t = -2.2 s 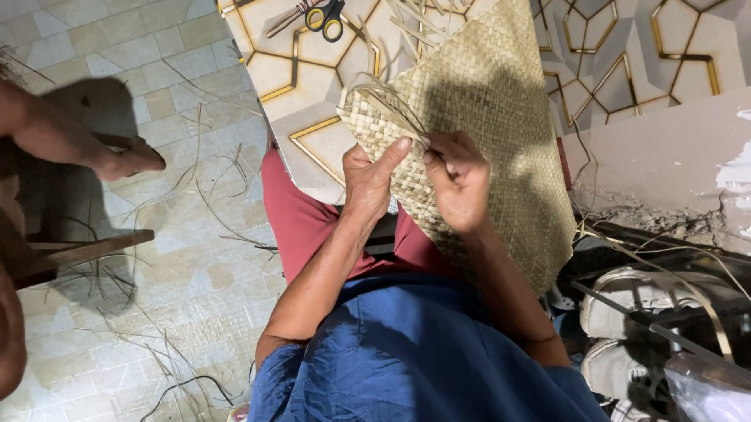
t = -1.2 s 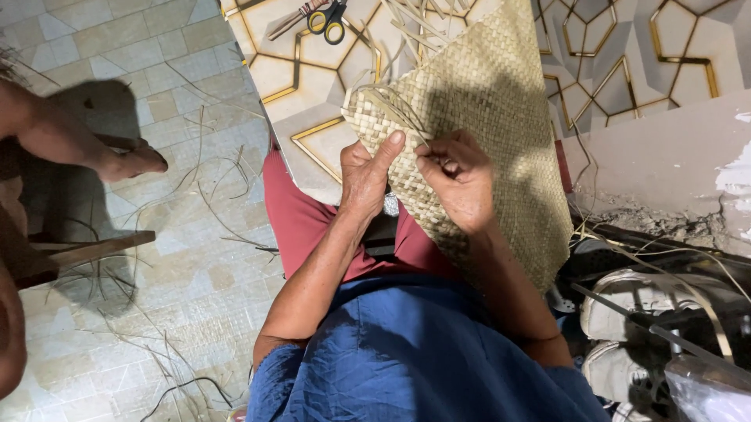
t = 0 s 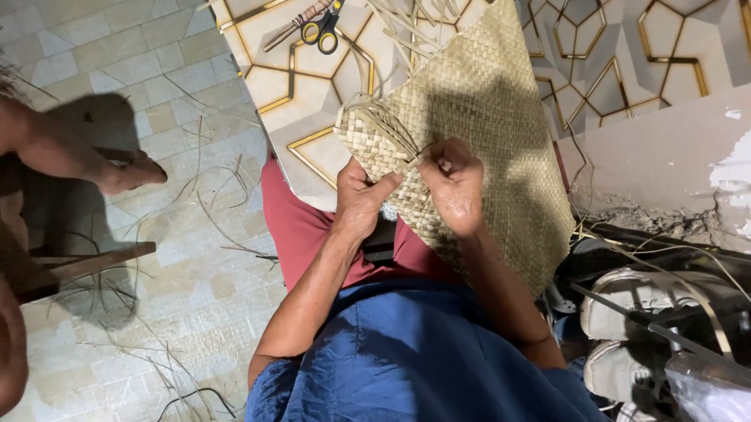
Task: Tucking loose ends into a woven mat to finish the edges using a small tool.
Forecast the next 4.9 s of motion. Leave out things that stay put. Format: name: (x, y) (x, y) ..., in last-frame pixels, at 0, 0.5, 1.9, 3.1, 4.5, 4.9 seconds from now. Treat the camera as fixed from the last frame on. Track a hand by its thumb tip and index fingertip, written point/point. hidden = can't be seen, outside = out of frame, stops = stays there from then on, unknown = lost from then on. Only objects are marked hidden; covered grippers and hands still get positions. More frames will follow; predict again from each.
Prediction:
left hand: (404, 172)/(393, 152) (404, 153)/(386, 141) (379, 158)/(386, 163) (388, 167)/(384, 162) (384, 138)/(378, 156) (388, 137)/(384, 146)
right hand: (420, 156)/(423, 159) (416, 168)/(419, 173) (412, 152)/(418, 146) (417, 159)/(418, 167) (416, 146)/(412, 136) (417, 158)/(409, 147)

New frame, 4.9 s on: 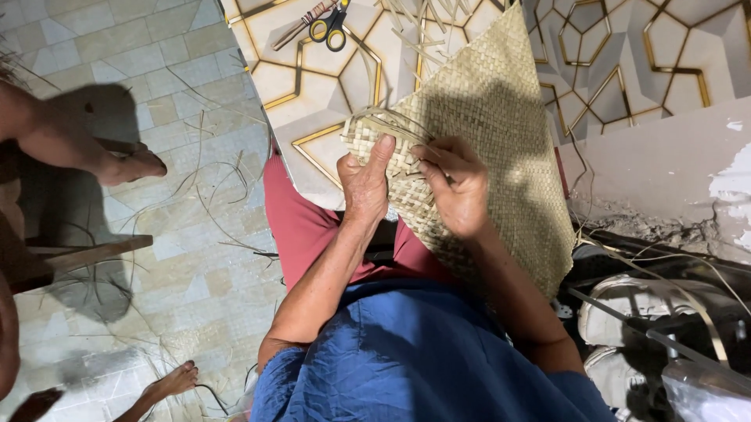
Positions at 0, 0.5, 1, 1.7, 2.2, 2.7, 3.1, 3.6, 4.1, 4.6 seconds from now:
left hand: (391, 138)/(387, 146) (397, 135)/(393, 137) (391, 144)/(390, 147) (419, 168)/(404, 143) (394, 162)/(391, 151) (390, 164)/(387, 158) (387, 167)/(384, 160) (388, 167)/(384, 159) (387, 168)/(386, 161) (392, 166)/(381, 182)
right hand: (420, 160)/(412, 149) (418, 156)/(409, 156) (415, 176)/(412, 156) (406, 154)/(411, 145) (410, 181)/(410, 163) (411, 163)/(419, 160) (419, 155)/(424, 157) (419, 159)/(426, 157) (421, 185)/(426, 184) (418, 195)/(416, 190)

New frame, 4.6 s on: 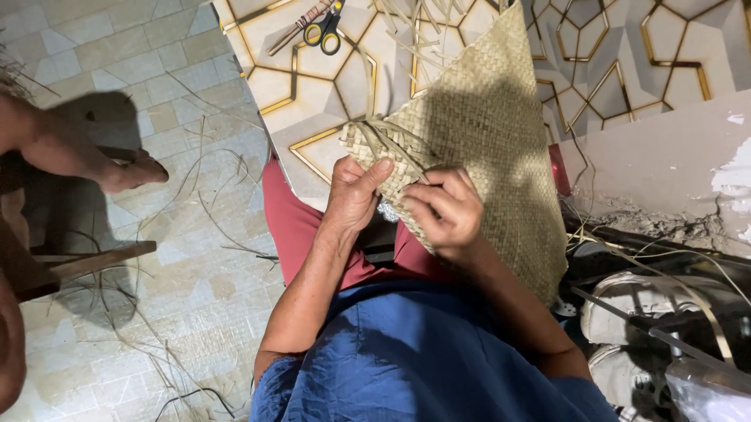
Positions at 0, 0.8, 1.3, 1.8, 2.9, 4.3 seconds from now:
left hand: (388, 167)/(377, 183) (374, 164)/(377, 166) (387, 178)/(387, 185) (382, 176)/(379, 179) (389, 146)/(362, 133) (384, 167)/(377, 189)
right hand: (413, 195)/(411, 191) (401, 160)/(410, 149) (400, 144)/(410, 146) (402, 153)/(410, 155) (381, 163)/(380, 167) (396, 142)/(403, 144)

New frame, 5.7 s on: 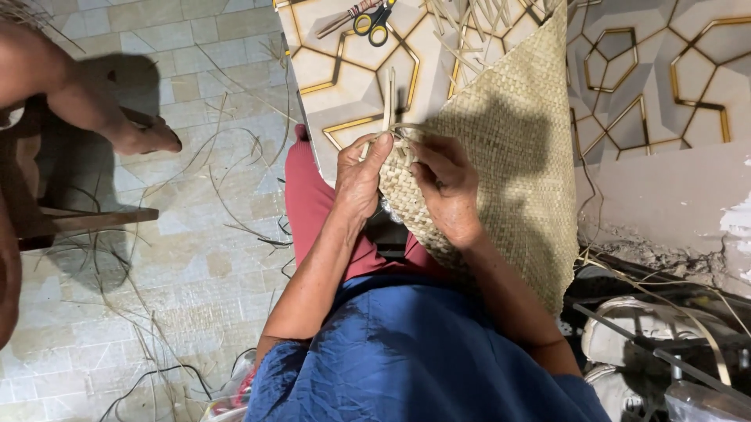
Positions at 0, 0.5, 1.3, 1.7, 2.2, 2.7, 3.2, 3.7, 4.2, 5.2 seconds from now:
left hand: (388, 133)/(388, 137) (395, 132)/(397, 135) (386, 153)/(387, 166) (400, 174)/(399, 190) (391, 146)/(395, 140) (394, 146)/(399, 145) (407, 167)/(408, 164) (403, 132)/(406, 139) (392, 133)/(400, 140) (371, 157)/(383, 164)
right hand: (413, 162)/(411, 145) (418, 164)/(413, 145) (405, 148)/(417, 146) (414, 140)/(424, 143) (425, 149)/(423, 143) (428, 149)/(425, 149) (428, 143)/(431, 148) (424, 155)/(424, 146) (419, 153)/(421, 147) (411, 140)/(414, 146)

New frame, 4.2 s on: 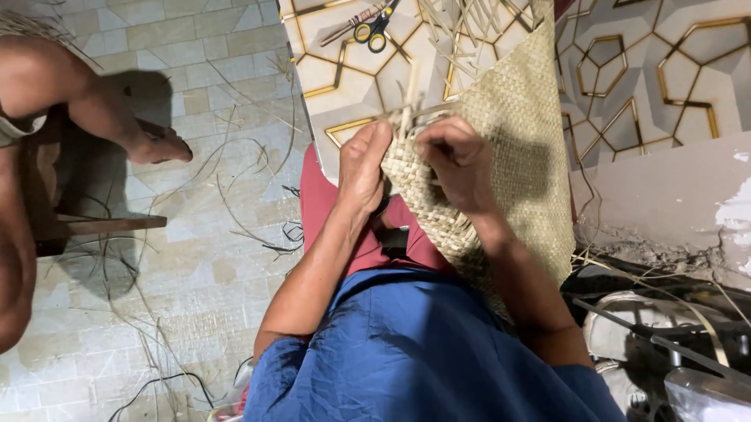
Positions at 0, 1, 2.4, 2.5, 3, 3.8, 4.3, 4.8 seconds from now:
left hand: (389, 126)/(397, 134) (371, 153)/(382, 159) (380, 132)/(388, 135) (379, 130)/(388, 135) (378, 131)/(386, 136) (375, 130)/(379, 132) (386, 160)/(391, 166) (363, 151)/(378, 169)
right hand: (415, 144)/(417, 139) (407, 133)/(411, 138) (404, 127)/(401, 126) (399, 136)/(395, 131) (393, 138)/(400, 133) (394, 141)/(395, 137) (389, 124)/(394, 132) (385, 148)/(386, 136)

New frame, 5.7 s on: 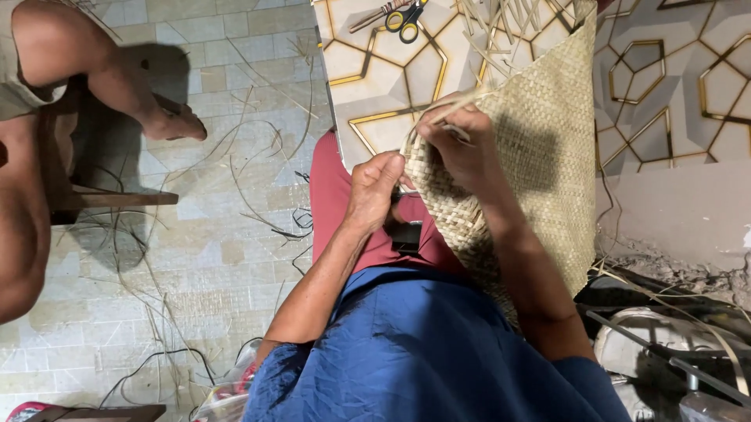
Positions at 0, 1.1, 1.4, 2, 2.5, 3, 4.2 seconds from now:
left hand: (402, 156)/(412, 169) (410, 168)/(409, 164) (414, 169)/(410, 154) (406, 161)/(414, 157) (394, 152)/(402, 149) (385, 152)/(392, 150) (397, 166)/(394, 150)
right hand: (413, 133)/(418, 137) (406, 128)/(410, 133) (401, 150)/(402, 142) (400, 131)/(405, 132) (398, 138)/(407, 136) (453, 135)/(454, 113) (439, 121)/(445, 109)

